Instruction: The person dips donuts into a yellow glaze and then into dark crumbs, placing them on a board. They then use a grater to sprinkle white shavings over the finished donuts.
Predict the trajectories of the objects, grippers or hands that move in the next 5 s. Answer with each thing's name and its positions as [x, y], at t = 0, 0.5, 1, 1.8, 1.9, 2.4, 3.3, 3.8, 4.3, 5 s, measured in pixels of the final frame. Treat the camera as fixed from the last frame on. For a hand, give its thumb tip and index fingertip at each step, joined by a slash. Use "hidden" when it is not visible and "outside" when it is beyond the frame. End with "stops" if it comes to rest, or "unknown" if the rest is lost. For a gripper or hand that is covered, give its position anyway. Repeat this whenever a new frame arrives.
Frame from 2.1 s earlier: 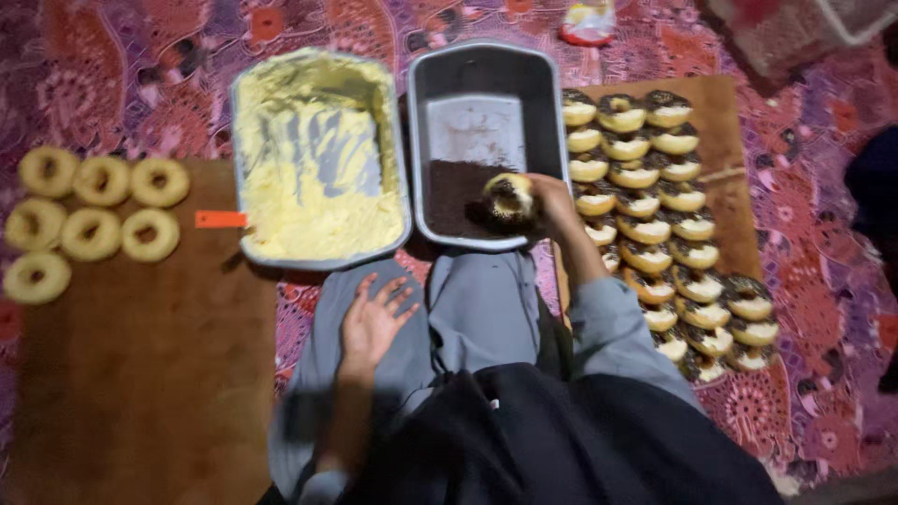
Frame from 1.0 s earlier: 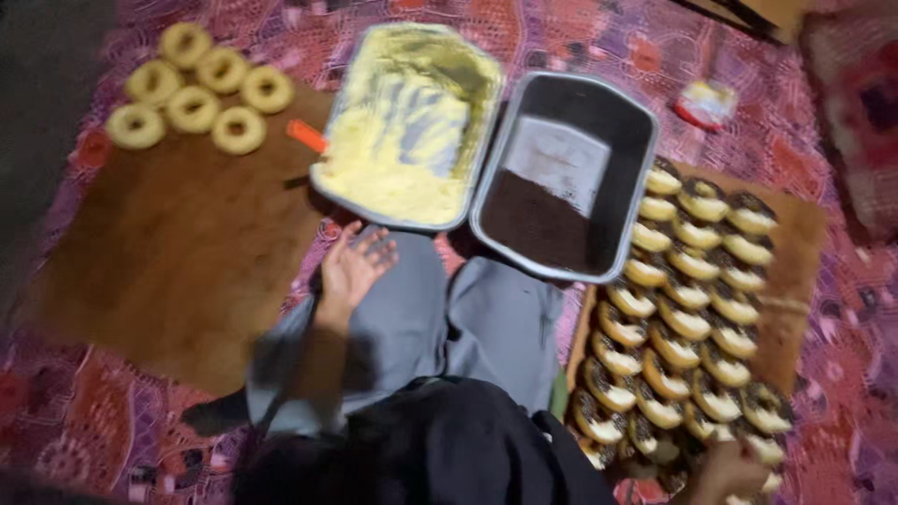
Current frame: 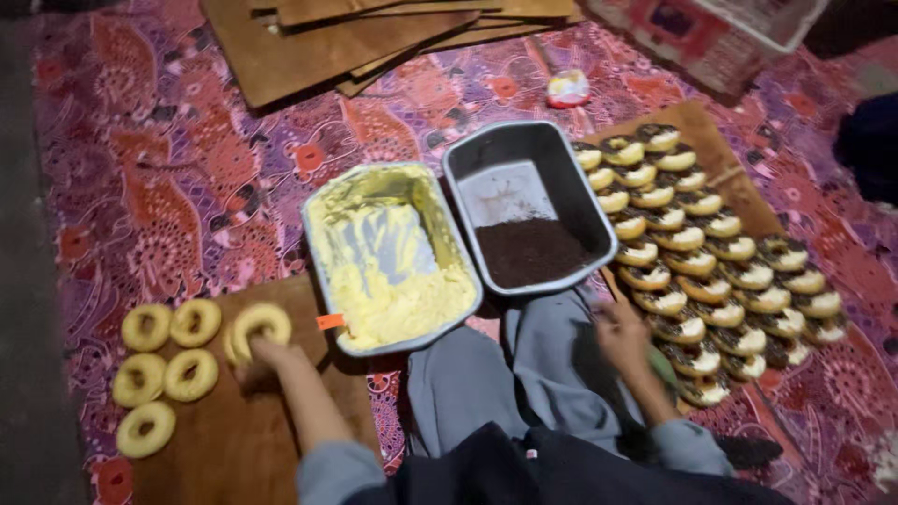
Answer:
ring donut: [261, 328] [470, 348] [400, 348] [424, 375] [459, 355] [519, 267] [792, 260] [768, 256] stops
ring donut: [240, 345] [429, 398] [398, 397] [419, 378] [426, 367] [457, 372] [435, 366] [505, 361] [525, 265] [723, 264]
left hand: [272, 322]/[264, 323] [422, 396]/[406, 388] [363, 395]/[375, 375] [388, 370]/[406, 343] [397, 366]/[417, 340] [420, 376]/[439, 354] [394, 375]/[409, 352] [464, 360]/[488, 348] [431, 374]/[447, 361] [526, 334]/[500, 308]
right hand: [603, 316]/[598, 304] [463, 360]/[455, 344] [406, 345]/[395, 334] [451, 365]/[434, 346] [468, 360]/[451, 343] [518, 274]/[512, 256] [808, 271]/[819, 259] [667, 290]/[646, 280] [525, 264]/[520, 248] [746, 275]/[744, 263]

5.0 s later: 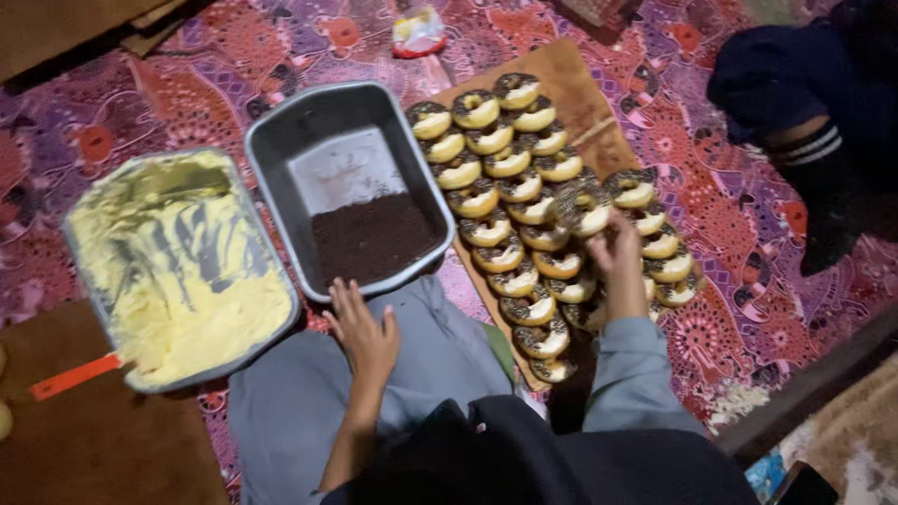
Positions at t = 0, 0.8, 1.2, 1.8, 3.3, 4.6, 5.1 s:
ring donut: [582, 209] [600, 187] stops
ring donut: outside outside outside outside [23, 449] [147, 379] [138, 379]
ring donut: outside outside outside outside [71, 462] [181, 500] [174, 445]
left hand: [387, 310]/[354, 286] [146, 445]/[155, 432] outside [74, 357]/[24, 364] [118, 428]/[53, 417] [178, 476]/[207, 435] [181, 434]/[191, 403]
right hand: [604, 218]/[603, 204] [555, 212]/[559, 204] [385, 267]/[376, 256] [322, 315]/[308, 303] [305, 445]/[289, 439] [203, 366]/[190, 351] [190, 371]/[175, 362]

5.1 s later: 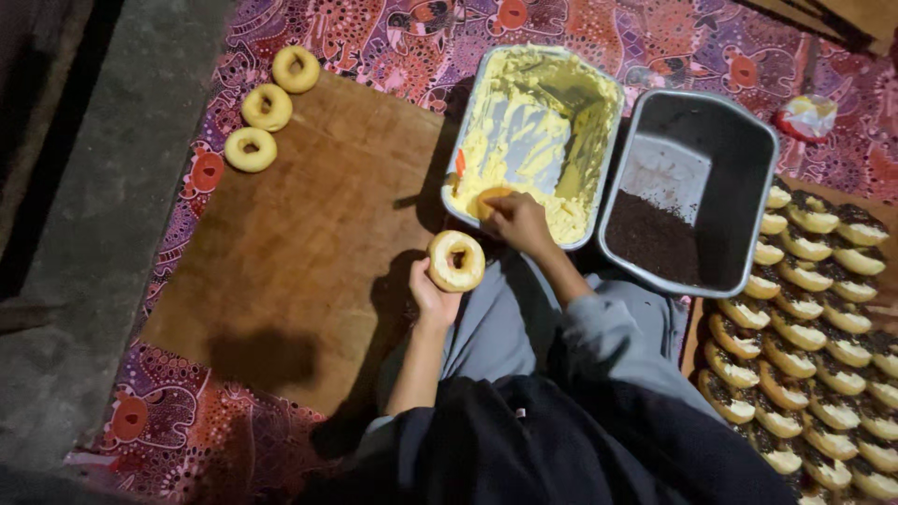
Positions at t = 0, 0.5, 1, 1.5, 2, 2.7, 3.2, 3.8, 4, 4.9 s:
ring donut: [494, 205] [524, 269] [642, 255] [781, 331] [896, 387] [895, 354] stops
ring donut: [456, 261] [492, 284] [533, 307] [515, 301] [517, 287] [665, 268] [650, 232] outside [883, 326] hidden
left hand: [424, 255]/[444, 242] [459, 259]/[490, 252] [490, 285]/[520, 284] [459, 282]/[490, 280] [449, 266]/[479, 268] [532, 284]/[544, 284] [470, 266]/[487, 267] [555, 345]/[560, 352] [669, 400]/[679, 392] [451, 261]/[463, 253]
right hand: [487, 225]/[483, 211] [519, 296]/[523, 258] [636, 256]/[641, 240] [799, 351]/[793, 330] outside [664, 270]/[650, 250] [641, 245]/[639, 232] outside outside [721, 310]/[726, 299]

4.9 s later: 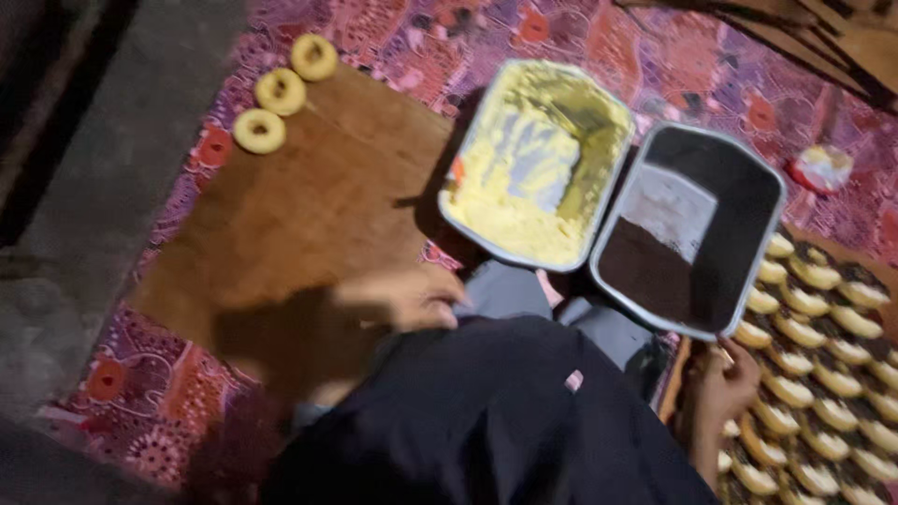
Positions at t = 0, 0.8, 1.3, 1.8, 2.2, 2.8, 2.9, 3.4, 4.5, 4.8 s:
ring donut: [281, 91] [314, 154] [528, 305] [463, 260] [421, 301] [468, 293] [458, 327] [616, 267] outside outside
ring donut: [258, 130] [270, 182] [466, 367] [430, 348] [414, 322] [445, 312] [446, 308] [498, 313] [520, 315] [518, 317]
left hand: [433, 299]/[446, 290] [341, 181]/[314, 159] [459, 353]/[448, 313] [410, 309]/[440, 302] [397, 292]/[422, 281] [426, 295]/[447, 276] [433, 293]/[458, 276] [454, 287]/[485, 279] [455, 287]/[479, 280] [450, 293]/[477, 286]
right hand: [713, 349]/[718, 338] [608, 309]/[609, 293] [525, 314]/[544, 282] [473, 267]/[472, 243] [446, 308]/[436, 293] [462, 304]/[463, 277] [475, 321]/[472, 294] [595, 275]/[603, 245] outside outside

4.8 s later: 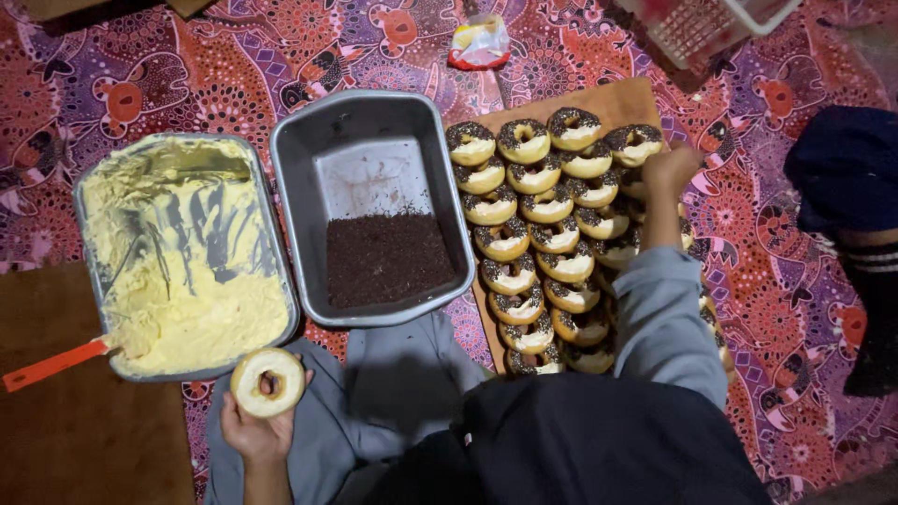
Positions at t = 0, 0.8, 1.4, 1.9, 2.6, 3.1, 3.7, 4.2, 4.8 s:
ring donut: [636, 144] [613, 154] stops
ring donut: [268, 382] [390, 217] [427, 233] [646, 120] [620, 196] stops
wooden board of decorated donuts: [578, 238] [578, 238] [578, 238] [578, 238] [578, 238] [614, 275] [627, 292] [639, 328] [621, 326]
left hand: [223, 392]/[256, 358] [273, 381]/[301, 362] [253, 382]/[282, 362] [240, 375]/[287, 353] [287, 352]/[330, 337] [328, 372]/[352, 368] [313, 354]/[330, 351] [291, 325]/[301, 323] [304, 320]/[307, 314]
right hand: [665, 148]/[670, 138] [400, 212]/[402, 207] [462, 211]/[439, 204] [668, 121]/[675, 110] [459, 122]/[461, 111] [445, 130]/[457, 130] [467, 168]/[469, 168] [480, 245]/[481, 233] [404, 348]/[412, 332]

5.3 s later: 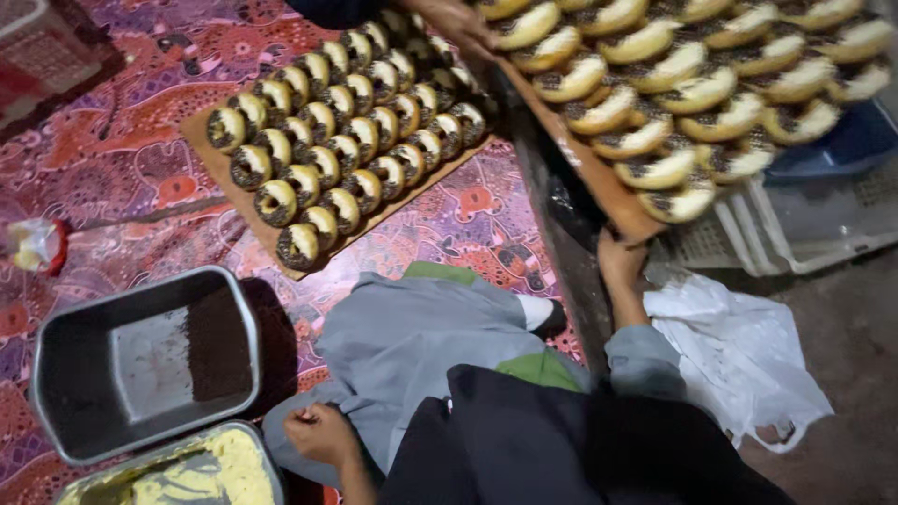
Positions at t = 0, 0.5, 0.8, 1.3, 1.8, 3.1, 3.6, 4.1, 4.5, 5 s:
small metal grater: [617, 209] [627, 200] [632, 195] [646, 175] [369, 332] outside [271, 310] [267, 262] [271, 264] [296, 296]
block of white cheese: [620, 200] [620, 200] [614, 195] [618, 181] [398, 345] [348, 371] [317, 274] [277, 250] [281, 243] [293, 232]
left hand: [306, 410]/[300, 413] [312, 416]/[305, 419] [314, 418]/[306, 420] [314, 413]/[306, 413] [391, 339]/[408, 309] outside [332, 306]/[343, 305] [336, 273]/[348, 275] [348, 271]/[360, 276] [369, 302]/[381, 306]
right hand: [594, 235]/[597, 229] [610, 241]/[629, 231] [620, 204]/[618, 213] [615, 190]/[618, 196] [433, 338]/[423, 326] [361, 341]/[349, 334] [341, 266]/[339, 235] [313, 249]/[305, 222] [310, 241]/[302, 215] [320, 231]/[317, 210]

